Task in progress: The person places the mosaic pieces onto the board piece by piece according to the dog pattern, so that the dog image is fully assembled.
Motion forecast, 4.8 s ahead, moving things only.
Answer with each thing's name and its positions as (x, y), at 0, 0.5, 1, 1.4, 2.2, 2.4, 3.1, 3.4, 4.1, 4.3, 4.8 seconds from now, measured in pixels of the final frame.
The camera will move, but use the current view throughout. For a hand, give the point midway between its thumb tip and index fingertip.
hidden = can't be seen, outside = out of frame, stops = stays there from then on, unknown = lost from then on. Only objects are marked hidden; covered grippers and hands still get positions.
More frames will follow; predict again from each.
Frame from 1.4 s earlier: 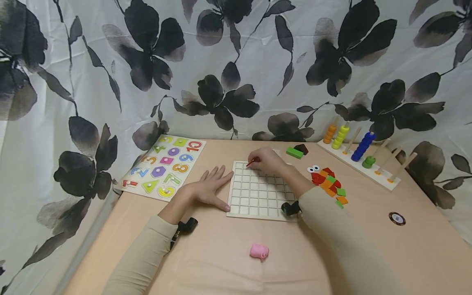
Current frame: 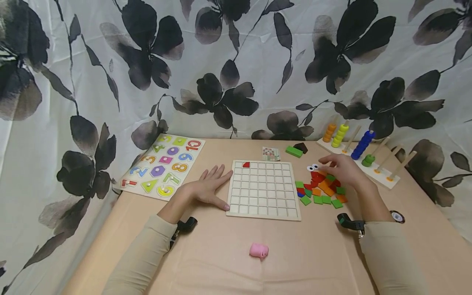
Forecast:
orange square mosaic piece: (322, 173) (322, 173) (302, 160) (261, 160) (253, 165) stops
red trapezoid mosaic piece: (326, 169) (326, 169) (326, 169) (326, 169) (326, 169) (326, 169) (326, 169) (325, 169) (308, 148) (285, 146) (262, 162)
right hand: (319, 165) (320, 170) (302, 156) (259, 157) (251, 164) (251, 164) (322, 156) (325, 167) (309, 149) (286, 146) (260, 160)

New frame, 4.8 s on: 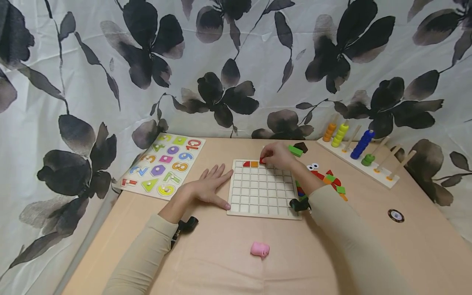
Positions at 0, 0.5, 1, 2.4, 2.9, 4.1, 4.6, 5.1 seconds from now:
red trapezoid mosaic piece: hidden hidden hidden (315, 162) (243, 165) (239, 171) stops
right hand: (261, 159) (259, 164) (286, 156) (314, 161) (243, 165) (283, 157) (309, 168) (304, 163)

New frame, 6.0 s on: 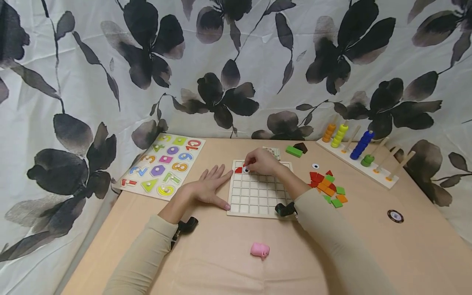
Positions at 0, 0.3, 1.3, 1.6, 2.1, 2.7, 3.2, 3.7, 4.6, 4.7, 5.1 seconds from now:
red triangle mosaic piece: (330, 173) (330, 173) (330, 173) (330, 173) (330, 172) (307, 159) (258, 167) (255, 172) stops
right hand: (244, 167) (244, 169) (321, 162) (329, 171) (329, 172) (309, 160) (259, 165) (252, 171) (283, 158) (294, 155) (317, 157)

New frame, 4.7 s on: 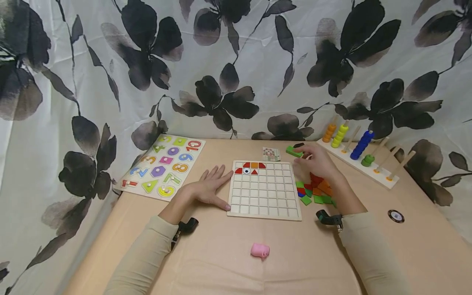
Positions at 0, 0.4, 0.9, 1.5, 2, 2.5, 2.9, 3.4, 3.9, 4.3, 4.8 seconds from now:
white eye mosaic piece: (315, 167) (315, 167) (316, 166) (284, 160) (264, 172) stops
red trapezoid mosaic piece: (313, 175) (313, 175) (313, 175) (313, 175) (313, 175) (313, 175) (313, 175) (313, 175) (313, 175) (303, 159) (274, 168)
right hand: (293, 156) (316, 158) (315, 165) (283, 158) (261, 170) (260, 170) (270, 165) (310, 166) (312, 174) (303, 158) (273, 167)

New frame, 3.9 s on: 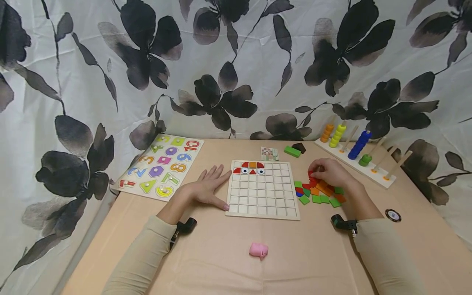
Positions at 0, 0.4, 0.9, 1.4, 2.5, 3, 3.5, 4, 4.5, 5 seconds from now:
red trapezoid mosaic piece: (311, 175) (301, 158) (272, 167) (269, 172) stops
green square mosaic piece: (328, 178) (328, 178) (328, 178) (328, 178) (328, 178) (328, 178) (328, 179) (305, 160) (248, 169) (237, 176)
right hand: (311, 173) (302, 158) (271, 166) (266, 170) (311, 161) (328, 176) (328, 178) (304, 159) (247, 167) (234, 175)

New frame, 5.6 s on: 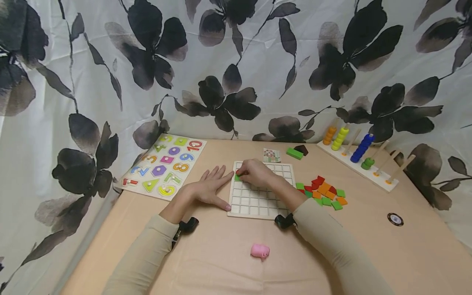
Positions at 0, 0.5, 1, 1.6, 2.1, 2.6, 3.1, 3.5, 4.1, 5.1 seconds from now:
red mosaic piece: (320, 179) (320, 179) (320, 179) (320, 180) (309, 167) (260, 172) (247, 178) stops
right hand: (237, 177) (263, 170) (314, 173) (321, 179) (310, 165) (261, 171) (246, 178) (245, 178) (270, 168) (321, 183)

